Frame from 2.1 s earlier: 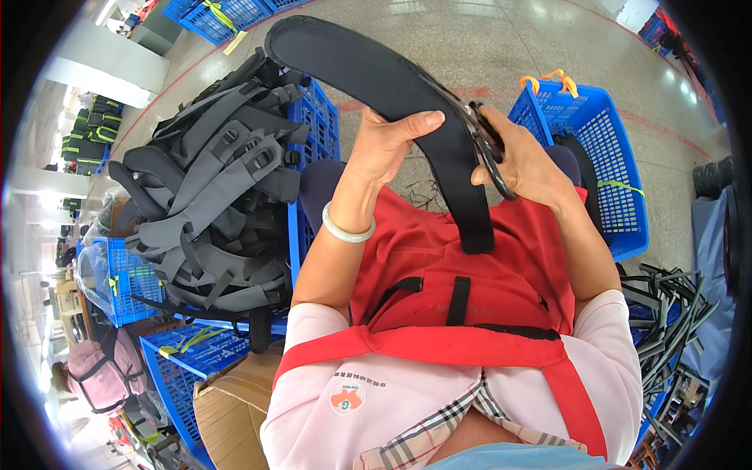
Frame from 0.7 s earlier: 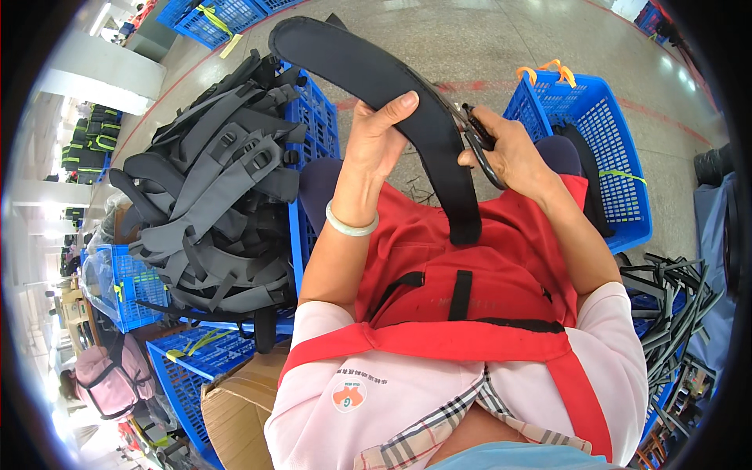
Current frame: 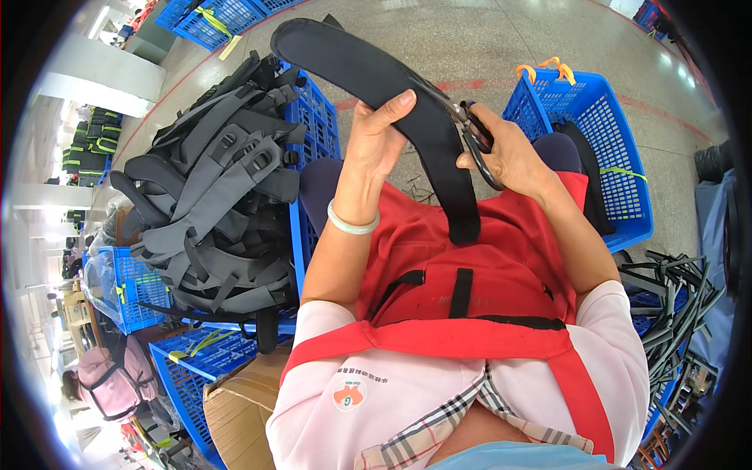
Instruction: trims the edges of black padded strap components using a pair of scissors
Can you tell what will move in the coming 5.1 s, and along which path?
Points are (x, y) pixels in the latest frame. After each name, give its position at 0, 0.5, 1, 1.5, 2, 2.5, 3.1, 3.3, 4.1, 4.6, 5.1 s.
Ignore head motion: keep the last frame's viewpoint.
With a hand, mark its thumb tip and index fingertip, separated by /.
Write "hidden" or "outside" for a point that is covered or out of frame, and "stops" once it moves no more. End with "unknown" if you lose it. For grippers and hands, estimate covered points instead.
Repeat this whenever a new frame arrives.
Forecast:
black-handled scissors: (468, 127) (468, 130) (467, 125) (514, 100) (501, 133) (519, 168) (526, 175) (531, 176) (554, 186) (548, 176) (502, 195)
black padded strap: (399, 89) (400, 92) (402, 88) (466, 135) (454, 183) (464, 191) (467, 196) (468, 202) (483, 228) (482, 229) (456, 193)
left hand: (409, 98)/(406, 82) (411, 102)/(409, 86) (420, 97)/(415, 85) (478, 183)/(473, 168) (463, 151)/(465, 144) (471, 154)/(474, 147) (477, 163)/(482, 154) (480, 170)/(485, 161) (508, 205)/(516, 194) (506, 213)/(512, 204) (455, 152)/(458, 144)
right hand: (451, 161)/(471, 130) (452, 162)/(473, 136) (451, 148)/(471, 132) (477, 107)/(493, 105) (478, 151)/(491, 153) (512, 209)/(532, 165) (522, 216)/(535, 181) (529, 216)/(544, 185) (560, 222)/(570, 182) (559, 203)/(569, 169) (487, 234)/(513, 193)

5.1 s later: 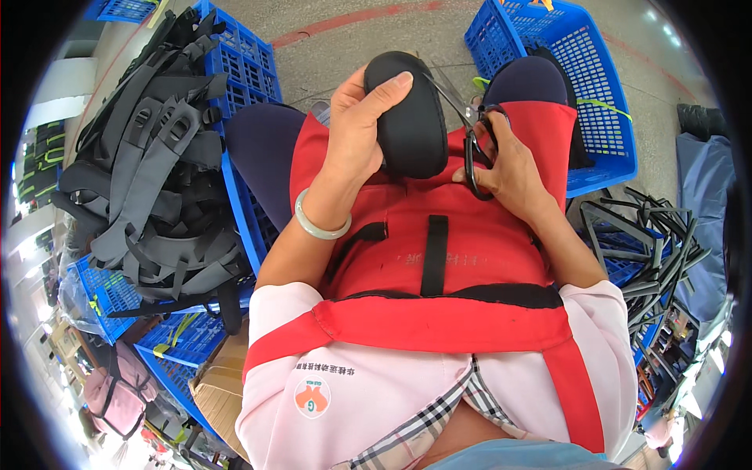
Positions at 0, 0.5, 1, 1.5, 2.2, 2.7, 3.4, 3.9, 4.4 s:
black-handled scissors: (470, 127) (481, 125) (571, 57) (553, 72) (581, 84) (619, 96) (548, 119) (565, 60) (519, 49)
black padded strap: (411, 127) (410, 129) (483, 62) (380, 64) (383, 41) (569, 81) (545, 83) hidden hidden
left hand: (405, 77)/(408, 67) (407, 86)/(409, 74) (385, 67)/(341, 31) (319, 57)/(312, 47) (273, 47)/(292, 33) (474, 142)/(483, 131) (408, 125)/(412, 115) (161, 177)/(161, 173) (176, 165)/(184, 150)
right hand: (453, 175)/(483, 125) (463, 150)/(477, 136) (517, 52)/(527, 54) (524, 68)/(520, 77) (558, 65)/(547, 64) (596, 84)/(597, 93) (540, 126)/(545, 121) (552, 61)/(555, 61) (500, 63)/(502, 65)

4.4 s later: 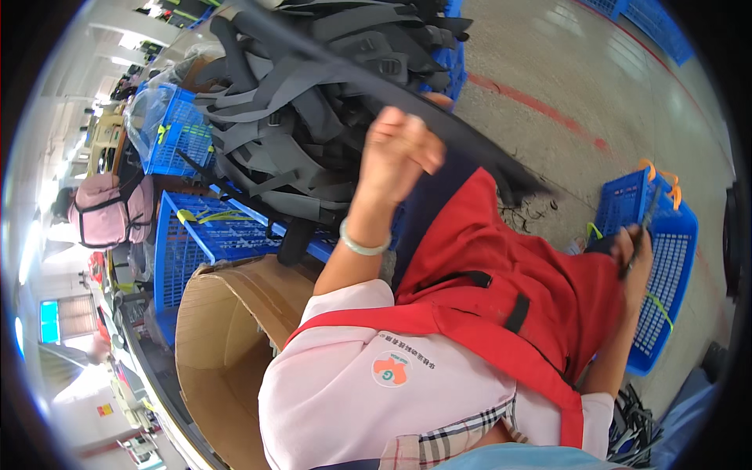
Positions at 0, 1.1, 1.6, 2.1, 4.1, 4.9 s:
black-handled scissors: (642, 229) (577, 224) (564, 200) (616, 177) (670, 270) (576, 229)
black padded strap: (394, 94) (512, 130) (537, 133) (575, 113) (562, 188) (550, 194)
left hand: (411, 116)/(424, 113) (517, 122)/(516, 109) (550, 156)/(551, 143) (580, 176)/(581, 166) (548, 144)/(553, 131) (545, 192)/(553, 174)
right hand: (625, 230)/(624, 232) (553, 234)/(564, 231) (542, 227)/(569, 201) (586, 187)/(602, 187) (651, 260)/(647, 258) (567, 259)/(583, 237)

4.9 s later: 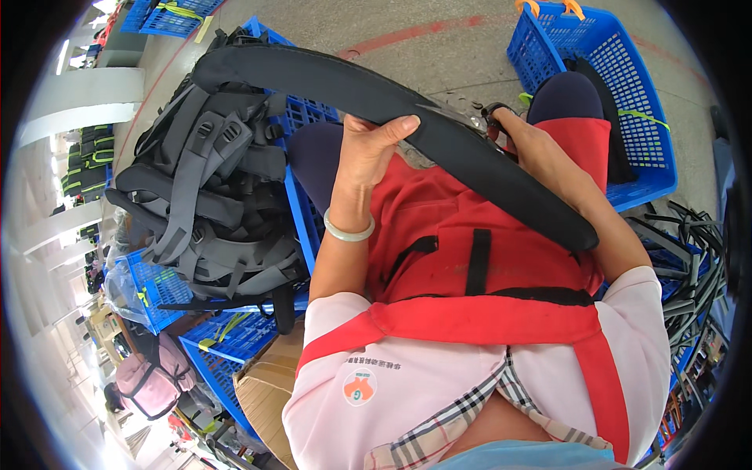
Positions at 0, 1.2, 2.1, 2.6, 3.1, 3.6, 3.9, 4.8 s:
black-handled scissors: (482, 125) (522, 108) (504, 150) (494, 147) (530, 123) (637, 122) (610, 136) (584, 57)
black padded strap: (417, 121) (440, 121) (441, 122) (440, 122) (453, 122) (615, 96) (611, 109) hidden
left hand: (411, 124)/(403, 102) (434, 118)/(427, 99) (443, 126)/(442, 104) (444, 132)/(438, 109) (452, 123)/(454, 106) (476, 94)/(481, 81) (499, 121)/(504, 112) (213, 174)/(201, 158)
right hand: (495, 160)/(495, 126) (514, 133)/(513, 137) (514, 187)/(514, 143) (500, 176)/(512, 153) (529, 150)/(518, 150) (623, 107)/(614, 100) (608, 118)/(603, 119) (570, 62)/(572, 61)

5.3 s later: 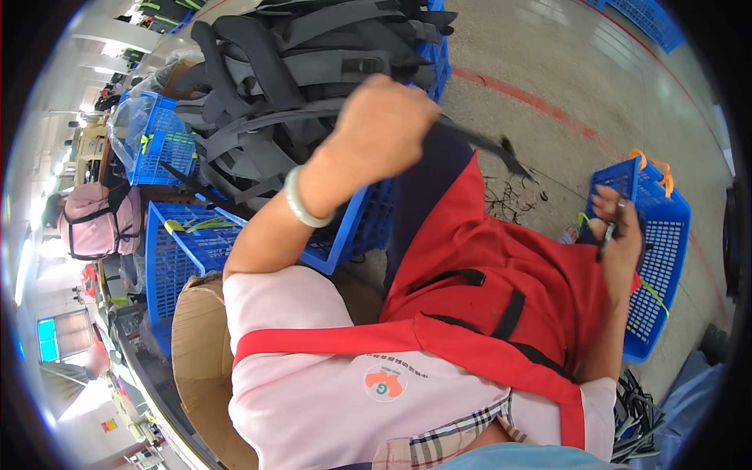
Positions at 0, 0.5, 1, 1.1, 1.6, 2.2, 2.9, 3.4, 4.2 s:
black-handled scissors: (611, 229) (583, 206) (575, 215) (574, 217) (572, 218) (563, 254) (561, 253) (549, 247) (545, 240)
black padded strap: (341, 108) (535, 122) (515, 129) (520, 131) (519, 140) (527, 152) (525, 153) (519, 155) (520, 146)
left hand: (406, 123)/(420, 118) (472, 162)/(477, 156) (520, 178)/(529, 167) (523, 182)/(531, 171) (529, 208)/(531, 192) (527, 202)/(530, 184) (523, 211)/(528, 195) (520, 213)/(527, 194) (523, 198)/(525, 187)
right hand: (592, 220)/(603, 195) (551, 222)/(568, 218) (548, 227)/(553, 224) (546, 230)/(552, 225) (546, 222)/(555, 219) (543, 288)/(561, 260) (542, 286)/(563, 252) (529, 281)/(550, 256) (527, 267)/(542, 252)

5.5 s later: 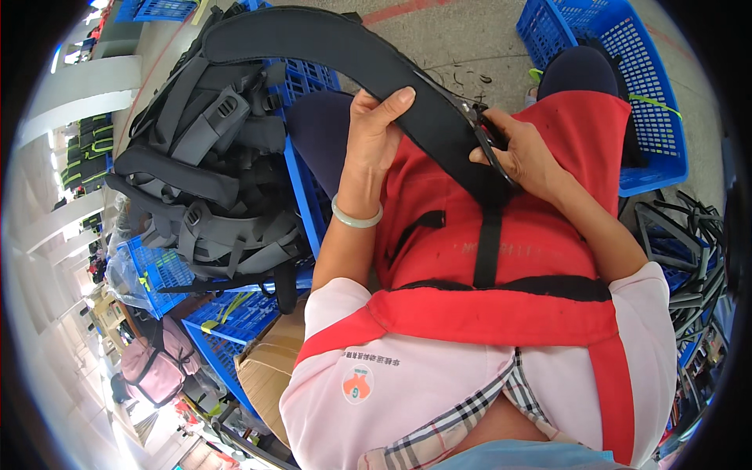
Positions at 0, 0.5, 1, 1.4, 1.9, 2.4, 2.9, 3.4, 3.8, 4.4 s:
black-handled scissors: (476, 120) (478, 122) (473, 115) (470, 114) (466, 108) (466, 104) (461, 97) (460, 97) (461, 86) (469, 75)
black padded strap: (378, 65) (379, 67) (373, 60) (367, 61) (367, 60) (366, 58) (362, 53) (355, 54) (358, 50) (355, 40)
left hand: (410, 93)/(406, 82) (418, 101)/(416, 87) (409, 90)/(404, 77) (395, 85)/(389, 65) (402, 81)/(392, 68) (405, 83)/(394, 65) (395, 71)/(381, 55) (384, 68)/(369, 51) (400, 68)/(384, 50) (396, 63)/(379, 34)
right hand: (468, 157)/(480, 128) (467, 157)/(477, 130) (461, 152)/(473, 122) (460, 152)/(470, 119) (454, 148)/(467, 108) (457, 146)/(468, 118) (450, 142)/(463, 92) (450, 145)/(465, 110) (451, 135)/(467, 96) (464, 125)/(481, 91)

